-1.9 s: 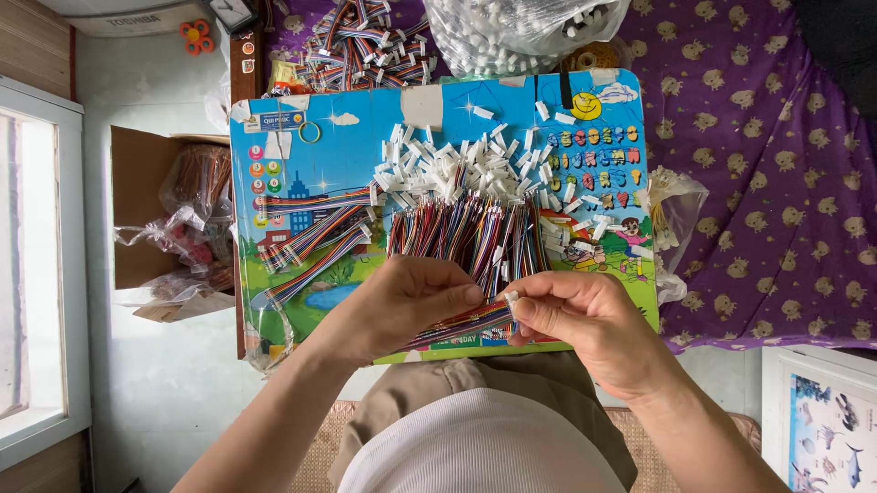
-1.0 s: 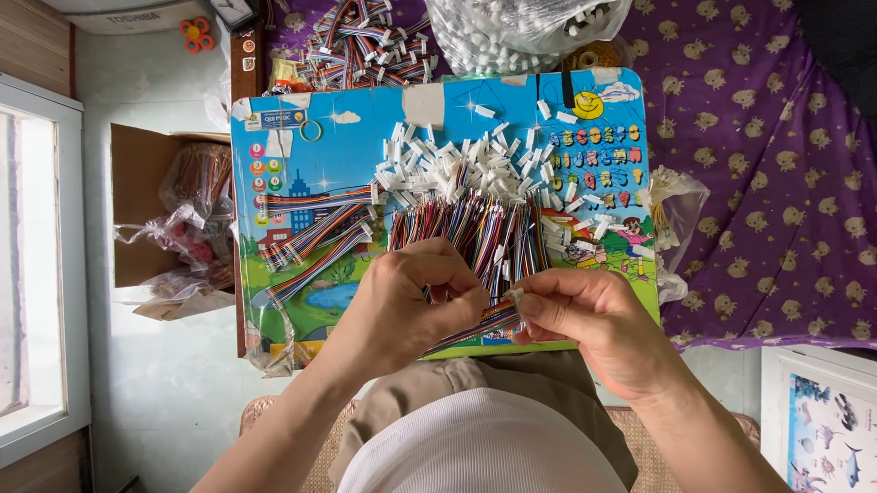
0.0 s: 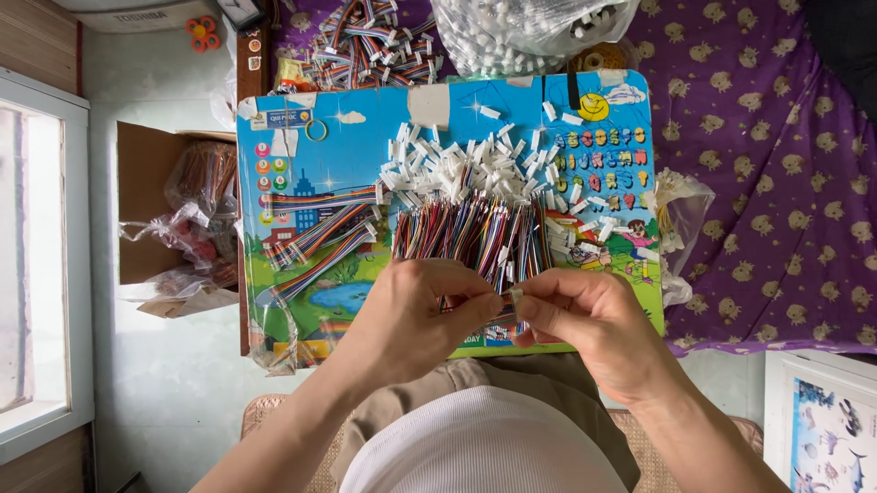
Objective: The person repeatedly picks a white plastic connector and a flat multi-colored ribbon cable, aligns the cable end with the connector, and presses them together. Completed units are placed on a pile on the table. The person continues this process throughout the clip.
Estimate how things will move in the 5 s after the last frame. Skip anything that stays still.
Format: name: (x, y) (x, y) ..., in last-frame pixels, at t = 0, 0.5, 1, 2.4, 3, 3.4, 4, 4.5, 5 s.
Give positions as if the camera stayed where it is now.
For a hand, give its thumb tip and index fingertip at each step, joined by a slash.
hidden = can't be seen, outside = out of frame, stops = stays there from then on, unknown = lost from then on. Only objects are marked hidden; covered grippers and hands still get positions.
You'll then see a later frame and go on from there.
multi-colored ribbon cable: (418, 315) (413, 314) (416, 314) (418, 317) (421, 321) (416, 320) (307, 207) hidden hidden
white plastic connector: (517, 301) (513, 302) (515, 300) (518, 295) (513, 295) (505, 291) (342, 192) hidden hidden
left hand: (497, 298)/(479, 324) (495, 293)/(473, 325) (486, 302)/(483, 320) (492, 307)/(485, 322) (490, 309)/(487, 320) (484, 310)/(478, 313) (335, 203)/(336, 222) (361, 249)/(331, 203) (357, 249)/(335, 230)
right hand: (517, 310)/(507, 306) (511, 311)/(502, 311) (513, 302)/(501, 298) (517, 303)/(505, 289) (516, 303)/(506, 292) (510, 299)/(502, 288) (515, 300)/(502, 278) (539, 165)/(530, 153) (502, 145)/(501, 125)

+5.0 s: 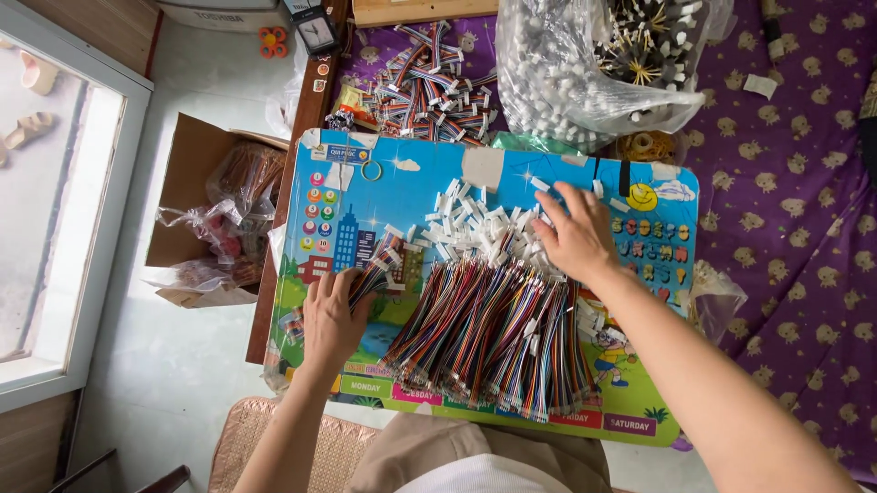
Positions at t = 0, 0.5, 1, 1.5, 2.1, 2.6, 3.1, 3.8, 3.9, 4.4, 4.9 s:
bunch of ribbon cables with white connectors: (347, 289) (363, 282) (353, 289) (354, 295) (340, 338) stops
handful of white plastic connectors: hidden hidden (564, 235) (579, 249) (649, 300) (541, 442) (542, 419) (564, 441) (563, 445) (586, 393) (579, 385)
multi-colored ribbon cable: hidden hidden hidden hidden (430, 335) (459, 351) (469, 317) (475, 361) (473, 371) (489, 453) (481, 455)
left hand: (375, 295)/(356, 273) (381, 297)/(361, 276) (373, 300)/(351, 280) (379, 311)/(353, 276) (410, 358)/(405, 379) (466, 421)/(460, 425) (498, 400)/(518, 387) (461, 314)/(486, 322) (444, 305)/(465, 303) (528, 415)/(539, 422) (530, 404)/(532, 422)
right hand: (535, 218)/(536, 197) (556, 206)/(566, 169) (546, 249)/(542, 230) (555, 238)/(567, 245) (661, 270)/(653, 272) (510, 409)/(512, 435) (502, 414)/(501, 422) (516, 441)/(523, 463) (513, 452)/(506, 463) (523, 377)/(505, 368) (508, 376)/(500, 373)

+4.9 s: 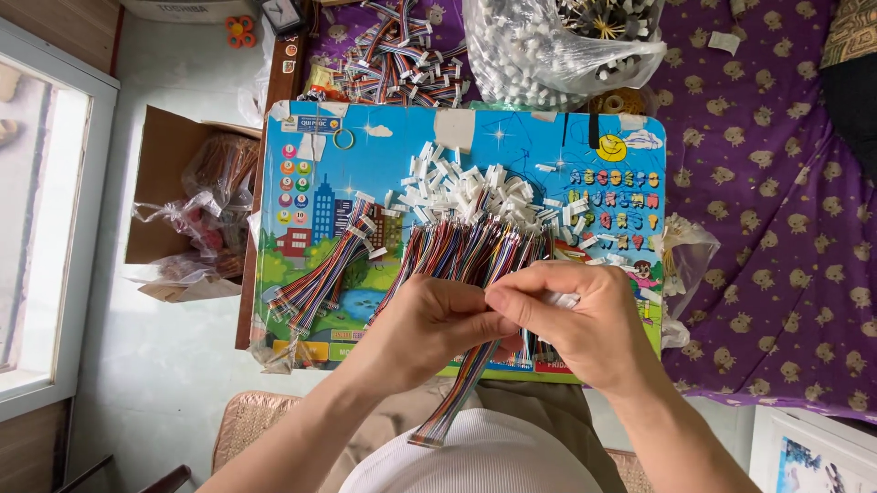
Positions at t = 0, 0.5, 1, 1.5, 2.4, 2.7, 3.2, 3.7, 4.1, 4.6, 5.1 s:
handful of white plastic connectors: (560, 301) (545, 338) (539, 328) (542, 352) (583, 349) (580, 349) (573, 354) (572, 348) (569, 351) (571, 349) (566, 344)
multi-colored ribbon cable: (469, 374) (464, 331) (456, 325) (455, 342) (433, 369) (433, 373) (433, 377) (431, 377) (428, 380) (428, 376) (427, 371)
white plastic connector: hidden hidden hidden hidden (536, 332) (533, 331) (519, 343) (511, 350) (509, 356) (515, 358) (510, 350)
left hand: (514, 319)/(517, 341) (495, 313)/(503, 321) (475, 312)/(478, 332) (493, 340)/(495, 356) (488, 357)/(491, 367) (489, 360)/(489, 374) (496, 364)/(492, 381) (491, 365)/(482, 383) (487, 373)/(478, 393) (489, 368)/(483, 384) (489, 365)/(474, 382)
right hand: (492, 298)/(485, 298) (506, 289)/(497, 286) (518, 307)/(502, 294) (509, 320)/(490, 308) (543, 334)/(527, 327) (541, 332)/(525, 327) (528, 344)/(511, 332) (525, 354)/(510, 337) (521, 357)/(510, 340) (525, 360)/(515, 345) (517, 357)/(511, 342)

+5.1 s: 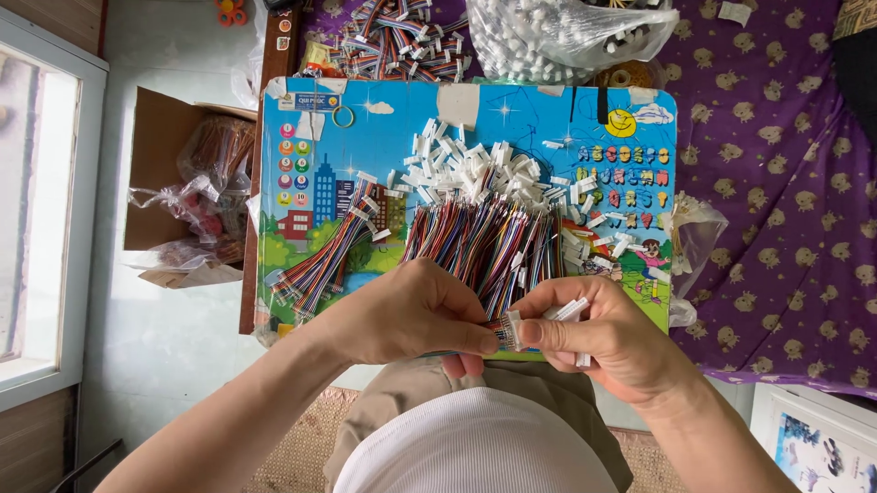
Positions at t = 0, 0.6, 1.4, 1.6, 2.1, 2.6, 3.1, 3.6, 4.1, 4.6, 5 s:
handful of white plastic connectors: (573, 323) (572, 318) (568, 318) (561, 314) (561, 316) (556, 312) (554, 311) (555, 312) (550, 321) (557, 308) (553, 304)
multi-colored ribbon cable: (432, 352) (433, 351) (429, 334) (424, 331) (428, 329) (404, 313) (411, 312) (408, 312) (401, 315) (405, 313) (409, 323)
white plastic connector: (515, 330) (515, 327) (513, 311) (508, 309) (507, 318) (508, 311) (507, 308) (507, 306) (502, 320) (508, 301) (503, 295)
left hand: (495, 345)/(480, 362) (501, 343)/(485, 360) (487, 316)/(478, 343) (488, 312)/(477, 341) (478, 303)/(463, 322) (488, 304)/(470, 316) (488, 303)/(474, 313) (484, 303)/(470, 329) (476, 312)/(456, 339) (483, 306)/(464, 323) (484, 302)/(470, 330)
right hand: (522, 337)/(516, 322) (519, 334)/(515, 323) (514, 315)/(510, 313) (503, 314)/(504, 313) (506, 321)/(501, 312) (506, 315)/(500, 307) (507, 314)/(502, 304) (508, 314)/(504, 307) (496, 325)/(496, 321) (515, 310)/(506, 295) (510, 305)/(502, 291)

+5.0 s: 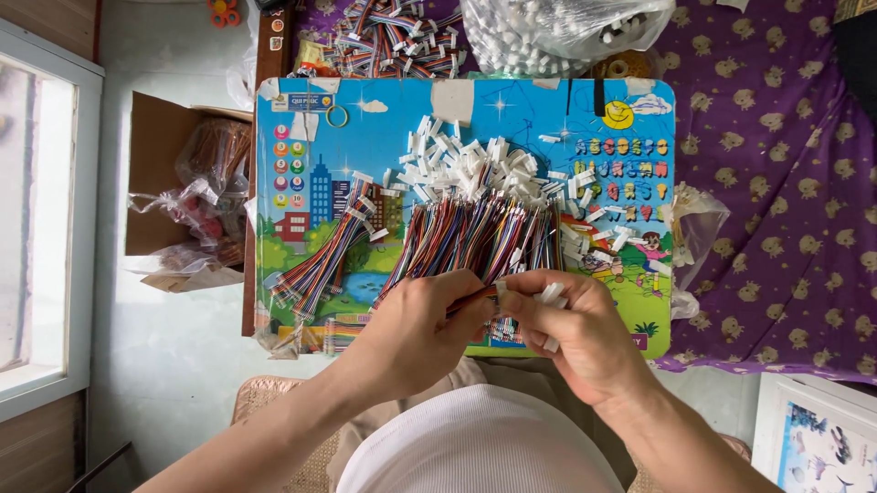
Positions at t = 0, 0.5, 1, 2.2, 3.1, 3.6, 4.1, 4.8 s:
handful of white plastic connectors: (551, 301) (543, 302) (554, 291) (558, 374) (561, 361) (562, 353) hidden hidden
multi-colored ribbon cable: (406, 323) (403, 319) (325, 246) hidden hidden hidden hidden hidden
white plastic connector: (500, 293) (492, 291) (371, 211) hidden hidden hidden hidden hidden
multi-colored ribbon cable: hidden hidden hidden (493, 285) (491, 246) (477, 269) (495, 334) (482, 347)
left hand: (480, 301)/(467, 329) (477, 310)/(467, 320) (384, 228)/(373, 221) (443, 290)/(490, 302) (527, 330)/(510, 350) (494, 260)/(510, 270) (546, 284)/(542, 305) (532, 291)/(537, 306)
right hand: (507, 304)/(499, 289) (496, 296)/(486, 285) (553, 238)/(518, 255) (517, 345)/(504, 368) (525, 340)/(531, 357) (510, 357)/(534, 381) (575, 256)/(538, 255) (526, 267)/(513, 258)

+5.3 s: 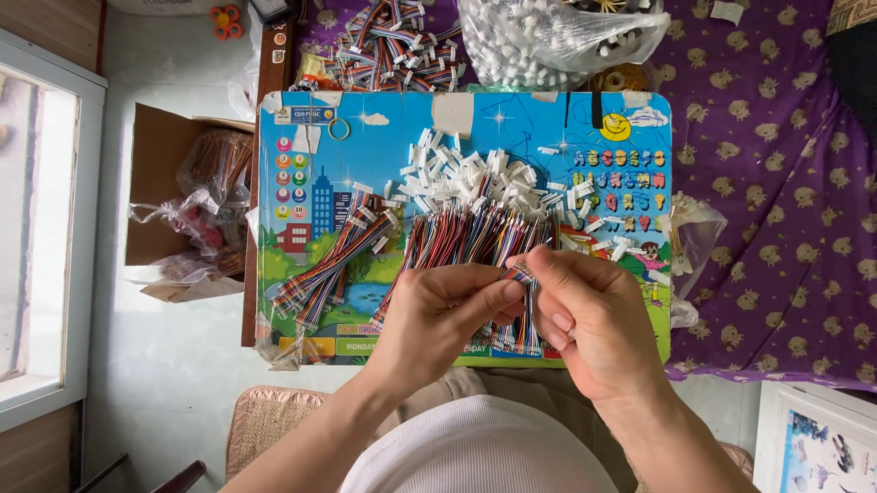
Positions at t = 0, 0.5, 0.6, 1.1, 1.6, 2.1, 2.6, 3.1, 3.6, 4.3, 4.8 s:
handful of white plastic connectors: hidden (564, 328) (560, 330) (545, 354) (561, 353) (578, 351) (576, 348) (574, 338) (568, 338) stops
multi-colored ribbon cable: (486, 318) (471, 331) (470, 339) (461, 340) (456, 345) (438, 369) (442, 372) (442, 367) (438, 370) (437, 365) (435, 362)
white plastic connector: hidden hidden (532, 298) (524, 313) (518, 326) (526, 338) (530, 344) (529, 347) (523, 347) stops
left hand: (518, 292)/(524, 299) (505, 320)/(512, 330) (510, 339)/(517, 349) (506, 337)/(509, 354) (505, 345)/(504, 360) (503, 365)/(499, 379) (507, 372)/(508, 385) (508, 365)/(505, 379) (502, 369)/(494, 386) (503, 358)/(488, 377) (502, 360)/(490, 375)
right hand: (538, 259)/(527, 267) (534, 294)/(506, 254) (534, 299)/(518, 278) (521, 314)/(506, 320) (517, 320)/(495, 318) (537, 340)/(517, 327) (538, 343)/(519, 334) (540, 351)/(520, 336) (532, 352)/(516, 341) (526, 352)/(519, 339) (522, 350)/(513, 337)

